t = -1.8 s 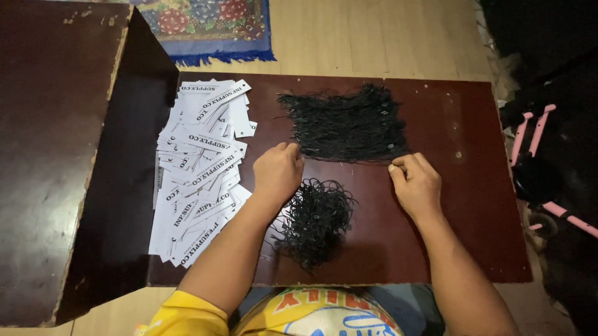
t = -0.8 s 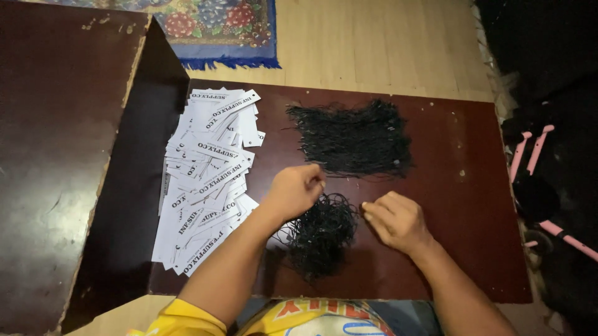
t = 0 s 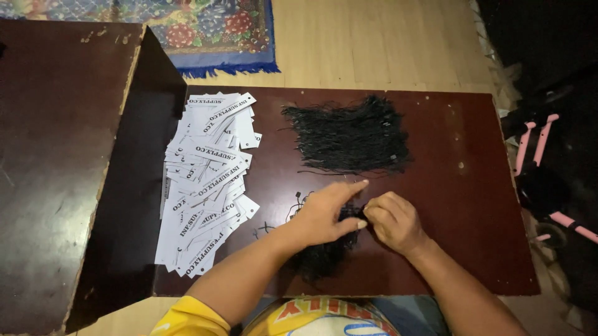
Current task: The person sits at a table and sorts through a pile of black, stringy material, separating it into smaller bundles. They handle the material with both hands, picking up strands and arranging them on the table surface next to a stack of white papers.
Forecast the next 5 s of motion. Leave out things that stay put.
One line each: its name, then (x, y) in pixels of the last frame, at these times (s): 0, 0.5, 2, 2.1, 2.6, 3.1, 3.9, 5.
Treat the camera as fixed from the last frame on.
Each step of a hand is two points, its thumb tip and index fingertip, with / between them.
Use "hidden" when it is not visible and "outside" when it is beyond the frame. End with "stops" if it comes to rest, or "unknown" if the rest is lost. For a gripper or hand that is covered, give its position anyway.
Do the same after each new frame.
thin black string: (358, 211) (350, 185) (359, 190) (360, 190) (363, 181) (370, 189) (365, 179) (360, 185)
left hand: (364, 224)/(365, 187) (336, 187)/(337, 187) (330, 205)/(329, 200) (329, 202)/(329, 197) (327, 197)/(327, 190) (325, 202)/(326, 196) (324, 192)/(325, 182) (322, 197)/(319, 195)
right hand: (365, 210)/(366, 213) (373, 190)/(373, 188) (393, 181)/(391, 180) (396, 179)/(394, 179) (408, 174)/(408, 174) (425, 170)/(425, 169) (414, 172)/(411, 171) (412, 174)/(409, 171)

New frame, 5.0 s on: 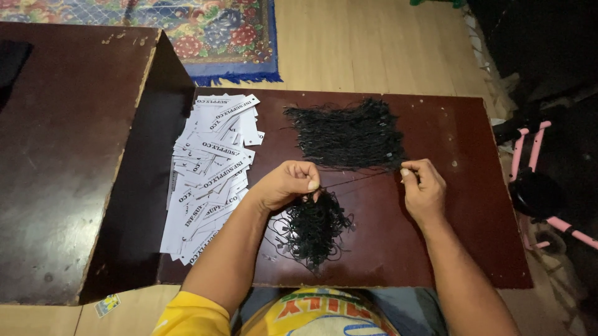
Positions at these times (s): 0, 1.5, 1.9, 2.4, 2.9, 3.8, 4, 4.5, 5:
thin black string: (358, 178) (359, 180) (360, 177) (359, 173) (362, 200) (350, 169) (352, 170) (353, 176) (355, 176)
left hand: (322, 187)/(319, 186) (303, 186)/(314, 186) (330, 184)/(334, 177) (326, 179)/(326, 177) (354, 201)/(357, 174) (314, 162)/(315, 162) (311, 169)/(309, 167) (316, 169)/(319, 158) (334, 191)/(329, 180)
right hand: (408, 169)/(404, 167) (410, 167)/(408, 166) (399, 172)/(397, 171) (401, 171)/(399, 170) (372, 192)/(369, 194) (391, 178)/(388, 175) (397, 178)/(394, 175) stops

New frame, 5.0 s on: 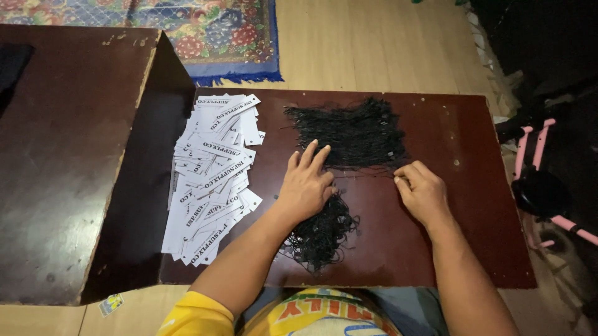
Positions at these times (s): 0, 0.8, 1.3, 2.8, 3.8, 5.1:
thin black string: hidden hidden hidden hidden (347, 182) (353, 171)
left hand: (334, 190)/(329, 179) (345, 197)/(334, 196) (334, 185)/(331, 171) (343, 184)/(344, 161) (336, 183)/(336, 186) (310, 171)/(304, 168)
right hand: (397, 179)/(397, 175) (399, 180)/(393, 176) (381, 184)/(376, 176) (348, 188)/(355, 190) (368, 177)/(367, 178) (397, 175)/(395, 170)

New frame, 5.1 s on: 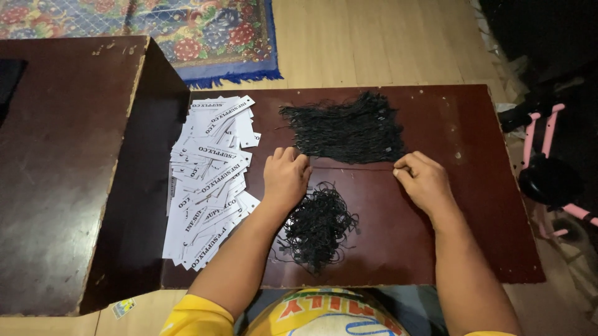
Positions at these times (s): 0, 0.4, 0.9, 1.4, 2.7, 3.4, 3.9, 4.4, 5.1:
left hand: (309, 171)/(303, 168) (305, 165)/(303, 162) (322, 180)/(325, 171) (317, 173)/(317, 160) (343, 196)/(329, 191) (336, 196)/(332, 187) (339, 193)/(329, 188) (341, 196)/(333, 186) (340, 198)/(328, 188)
right hand: (398, 172)/(396, 167) (409, 167)/(404, 163) (406, 175)/(393, 172) (403, 172)/(391, 166) (343, 225)/(363, 214) (366, 185)/(367, 185) (373, 177)/(363, 171) (373, 176)/(365, 171) (378, 172)/(369, 170)

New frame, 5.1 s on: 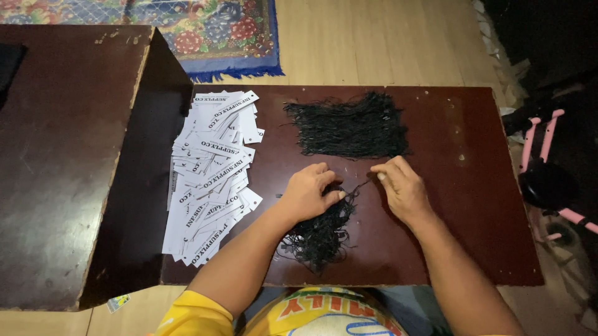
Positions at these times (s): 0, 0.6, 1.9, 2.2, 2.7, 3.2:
thin black string: (357, 189) (357, 195) (357, 166) stops
left hand: (343, 197)/(330, 187) (353, 211)/(363, 185) (314, 167)/(310, 164) (314, 166)/(310, 164) (302, 161)/(303, 158) (317, 173)/(317, 167)
right hand: (381, 172)/(372, 169) (360, 189)/(362, 191) (404, 165)/(404, 163) (402, 167)/(401, 163) (411, 167)/(404, 164) (408, 174)/(397, 168)

